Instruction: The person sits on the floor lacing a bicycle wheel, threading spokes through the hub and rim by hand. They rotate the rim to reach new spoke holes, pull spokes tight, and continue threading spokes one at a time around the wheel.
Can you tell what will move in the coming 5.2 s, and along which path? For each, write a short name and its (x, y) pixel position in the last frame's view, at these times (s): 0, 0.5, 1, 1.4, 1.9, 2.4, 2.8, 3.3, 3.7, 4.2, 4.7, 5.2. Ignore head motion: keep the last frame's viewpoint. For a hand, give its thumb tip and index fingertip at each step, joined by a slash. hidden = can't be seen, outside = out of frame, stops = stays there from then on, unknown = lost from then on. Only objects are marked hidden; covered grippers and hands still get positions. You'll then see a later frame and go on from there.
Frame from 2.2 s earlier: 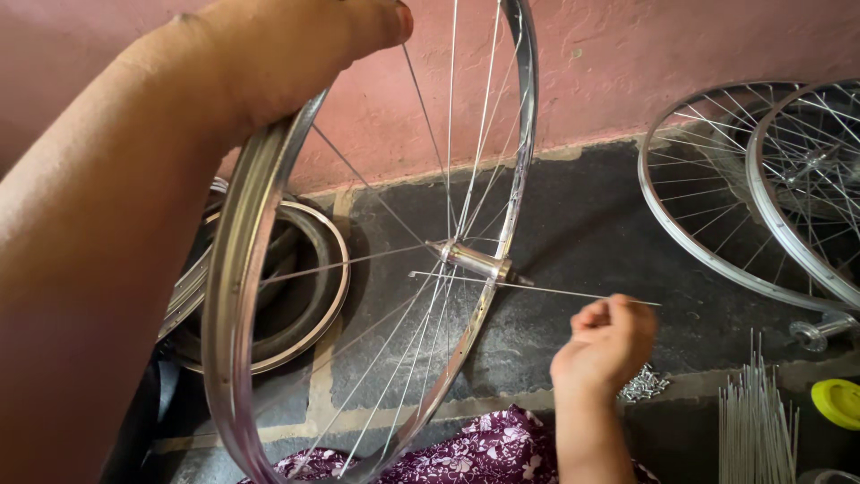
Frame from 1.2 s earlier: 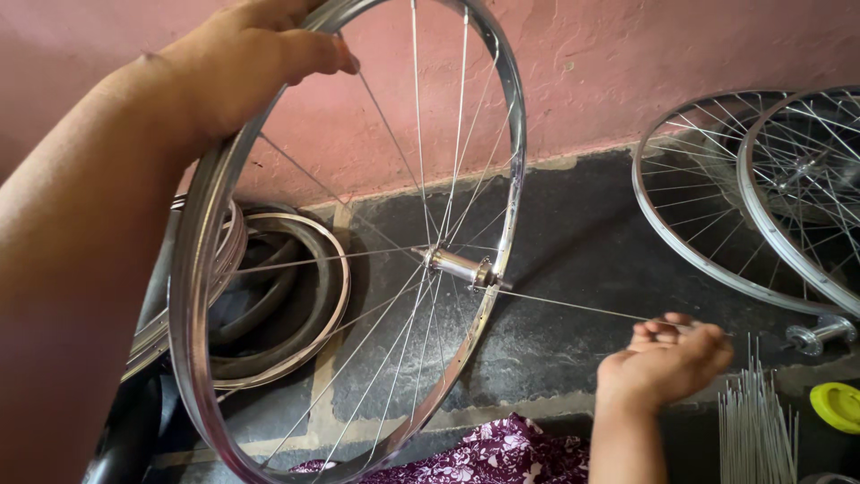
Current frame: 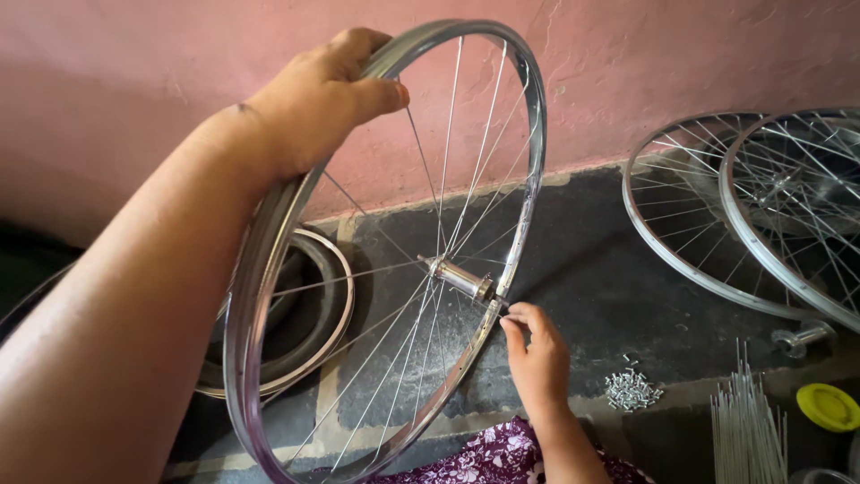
partly laced silver bicycle wheel: (406, 255) (421, 254) (399, 242) (414, 245) (405, 248) (413, 246) (396, 250) (383, 257) (386, 254) (401, 250) (392, 252) (377, 259)
thin steel spoke: hidden hidden hidden hidden hidden (671, 313) (607, 300) (615, 328) (488, 339) (451, 335) (441, 334) (479, 330)
left hand: (399, 99)/(382, 46) (398, 125)/(382, 66) (343, 128)/(330, 83) (364, 139)/(343, 80) (349, 114)/(324, 88) (381, 83)/(356, 75) (366, 69)/(337, 70) (350, 62)/(327, 60) (363, 61)/(336, 53) (395, 50)/(369, 51) (398, 45)/(368, 40) (362, 52)/(330, 56)
right hand: (502, 319)/(512, 308) (632, 374)/(639, 368) (717, 454)/(722, 458) (719, 441)/(720, 450) (743, 430)/(767, 430) (719, 374)/(698, 339) (633, 315)/(619, 301) (686, 350)/(643, 340) (498, 358)/(495, 348) (451, 367)/(444, 351) (440, 363)/(431, 345) (488, 351)/(484, 340)

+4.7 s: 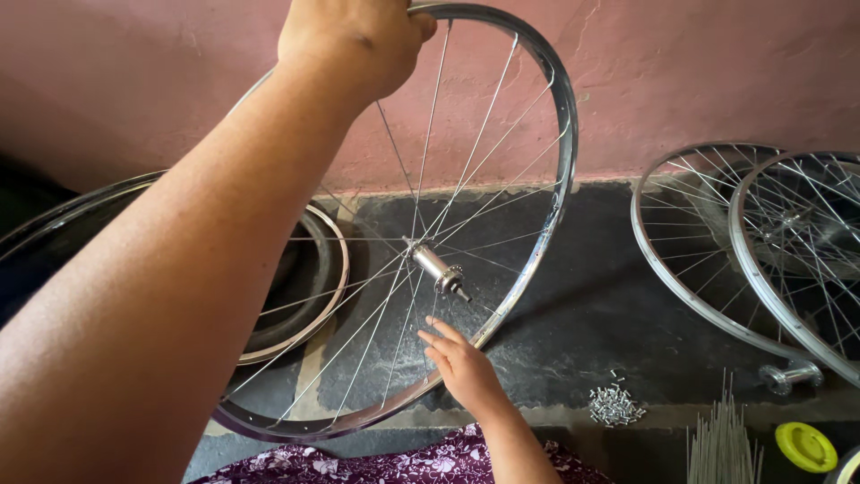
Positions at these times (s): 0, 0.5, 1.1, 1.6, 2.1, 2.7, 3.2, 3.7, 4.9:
partly laced silver bicycle wheel: (398, 234) (382, 239) (377, 240) (372, 240) (374, 240) (374, 243) (374, 243) (373, 242) (359, 270)
thin steel spoke: (433, 323) (471, 324) (550, 341) (546, 350) (547, 344) (552, 344) (551, 343) (536, 340) (394, 260)
left hand: (434, 23)/(403, 13) (395, 24)/(361, 24) (369, 30)/(343, 33) (362, 34)/(336, 36) (360, 33)/(335, 37) (360, 35)/(332, 39) (356, 37)/(331, 41) (357, 37)/(332, 41) (315, 89)/(332, 73)
right hand: (428, 351)/(421, 332) (477, 345)/(475, 334) (579, 357)/(571, 342) (582, 365)/(565, 351) (586, 362)/(570, 345) (589, 362)/(575, 346) (589, 362)/(574, 346) (569, 357)/(557, 345) (464, 322)/(446, 307)

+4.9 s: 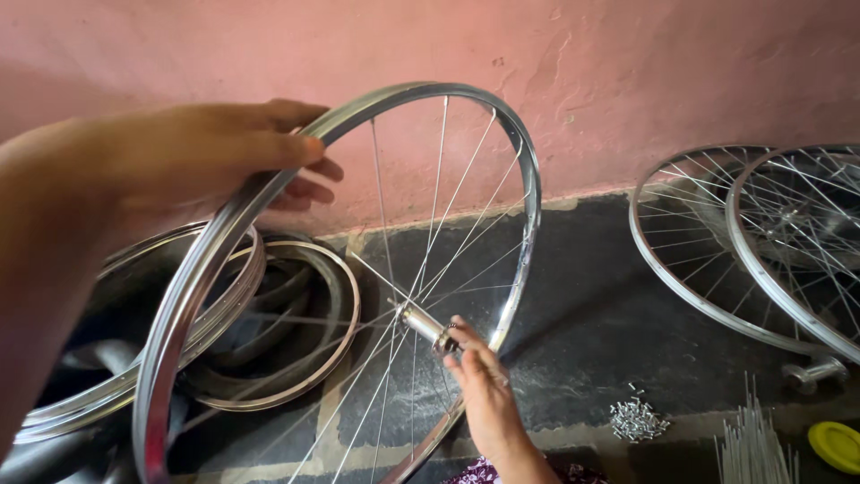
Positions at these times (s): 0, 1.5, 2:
partly laced silver bicycle wheel: (365, 307) (321, 334) (335, 317)
thin steel spoke: (400, 293) (345, 288) (350, 293)
left hand: (314, 144)/(329, 127) (274, 201)/(232, 209) (322, 187)/(255, 182)
right hand: (474, 351)/(455, 337) (430, 392)/(434, 347) (421, 393)/(429, 345)

